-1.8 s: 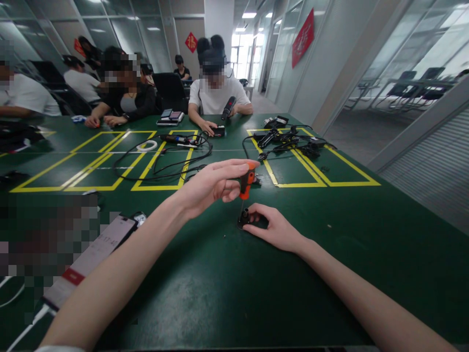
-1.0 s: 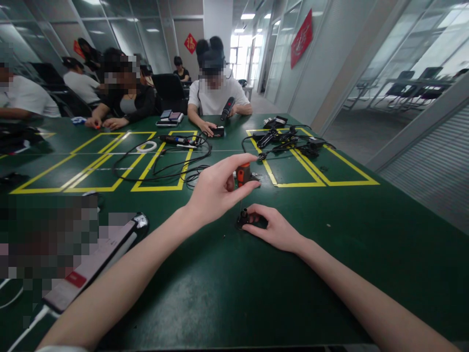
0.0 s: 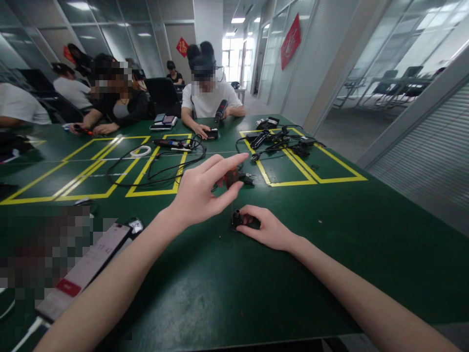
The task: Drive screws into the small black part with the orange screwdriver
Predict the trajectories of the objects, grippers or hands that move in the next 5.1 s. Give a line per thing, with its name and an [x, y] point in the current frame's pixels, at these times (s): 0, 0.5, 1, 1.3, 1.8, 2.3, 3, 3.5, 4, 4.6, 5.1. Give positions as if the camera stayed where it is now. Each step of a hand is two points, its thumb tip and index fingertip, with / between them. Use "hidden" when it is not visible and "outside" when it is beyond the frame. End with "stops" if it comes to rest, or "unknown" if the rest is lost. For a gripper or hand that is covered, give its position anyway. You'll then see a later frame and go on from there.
orange and black screwdriver: [232, 182] [234, 183] [228, 184] [230, 187] [230, 190] [232, 187] [231, 187] [235, 196] stops
left hand: [236, 182]/[248, 160] [238, 188]/[246, 171] [237, 182]/[230, 182] [245, 187]/[243, 167] [239, 193]/[249, 168] [241, 192]/[251, 164] [238, 192]/[247, 162] [238, 201]/[255, 172] [245, 197]/[256, 175] [243, 193]/[254, 173] [240, 196]/[251, 176]

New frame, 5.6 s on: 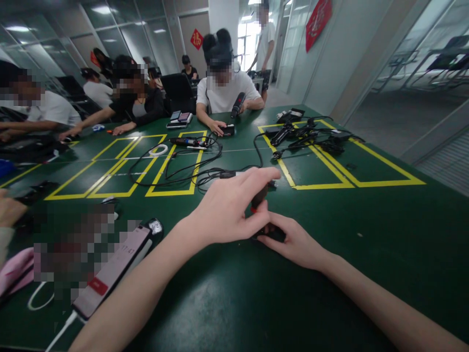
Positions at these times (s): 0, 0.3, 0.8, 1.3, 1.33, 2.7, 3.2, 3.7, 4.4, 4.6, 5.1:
left hand: [263, 202]/[278, 179] [264, 197]/[276, 175] [265, 201]/[273, 182] [266, 200]/[276, 174] [269, 201]/[276, 176] [265, 164]/[270, 187] [266, 170]/[268, 182] [273, 181]/[272, 182] [267, 176]/[270, 188] [262, 170]/[263, 180] [264, 169]/[258, 180]

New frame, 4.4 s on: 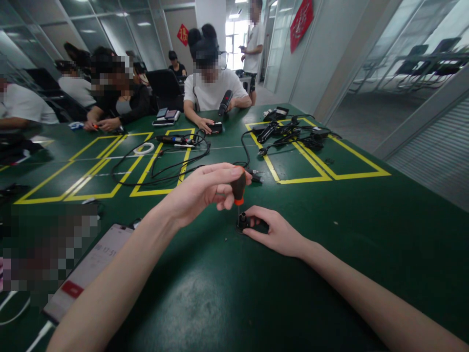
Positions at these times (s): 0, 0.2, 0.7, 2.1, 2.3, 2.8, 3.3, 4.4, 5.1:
left hand: [247, 170]/[251, 183] [242, 165]/[245, 175] [244, 163]/[240, 175] [250, 174]/[251, 174] [246, 167]/[250, 178] [244, 164]/[248, 179] [250, 174]/[249, 180] [245, 165]/[251, 176] [242, 164]/[251, 170]

